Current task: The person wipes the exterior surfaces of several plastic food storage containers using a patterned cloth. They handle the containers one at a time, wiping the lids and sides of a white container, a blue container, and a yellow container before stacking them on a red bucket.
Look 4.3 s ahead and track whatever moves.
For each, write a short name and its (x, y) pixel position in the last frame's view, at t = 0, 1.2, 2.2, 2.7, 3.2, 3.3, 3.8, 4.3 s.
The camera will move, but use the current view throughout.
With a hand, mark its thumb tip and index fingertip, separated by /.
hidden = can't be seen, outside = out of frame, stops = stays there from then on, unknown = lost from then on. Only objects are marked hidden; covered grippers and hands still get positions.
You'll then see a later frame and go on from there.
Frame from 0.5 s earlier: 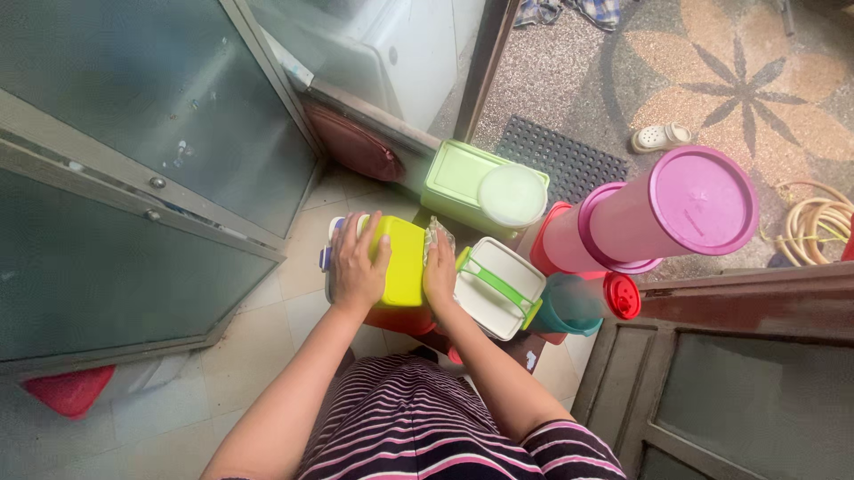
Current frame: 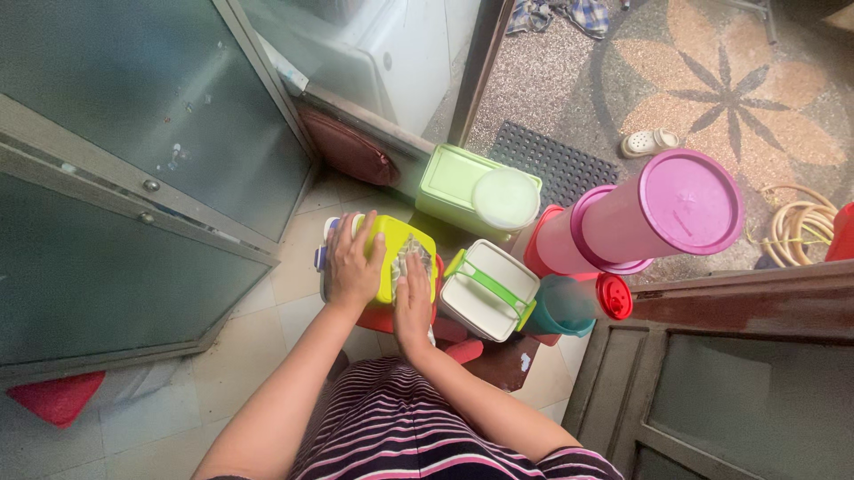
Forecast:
yellow, blue and white stacked lunch container with handle: (378, 259) (367, 277) (341, 284) (368, 270) (385, 275) (391, 275) (403, 282) (428, 254)
patterned cloth: (410, 259) (427, 250) (424, 281) (413, 334) stops
left hand: (381, 237)/(372, 213) (372, 273)/(350, 232) (356, 294)/(330, 252) (395, 323)/(391, 287) (413, 365)/(443, 340) (412, 371)/(446, 348) (409, 382)/(451, 364) (431, 283)/(376, 214)
right hand: (402, 281)/(409, 256) (432, 254)/(438, 236) (413, 274)/(417, 270) (437, 240)/(397, 246) (443, 254)/(418, 256) (454, 255)/(422, 260) (453, 269)/(426, 270) (469, 255)/(458, 227)

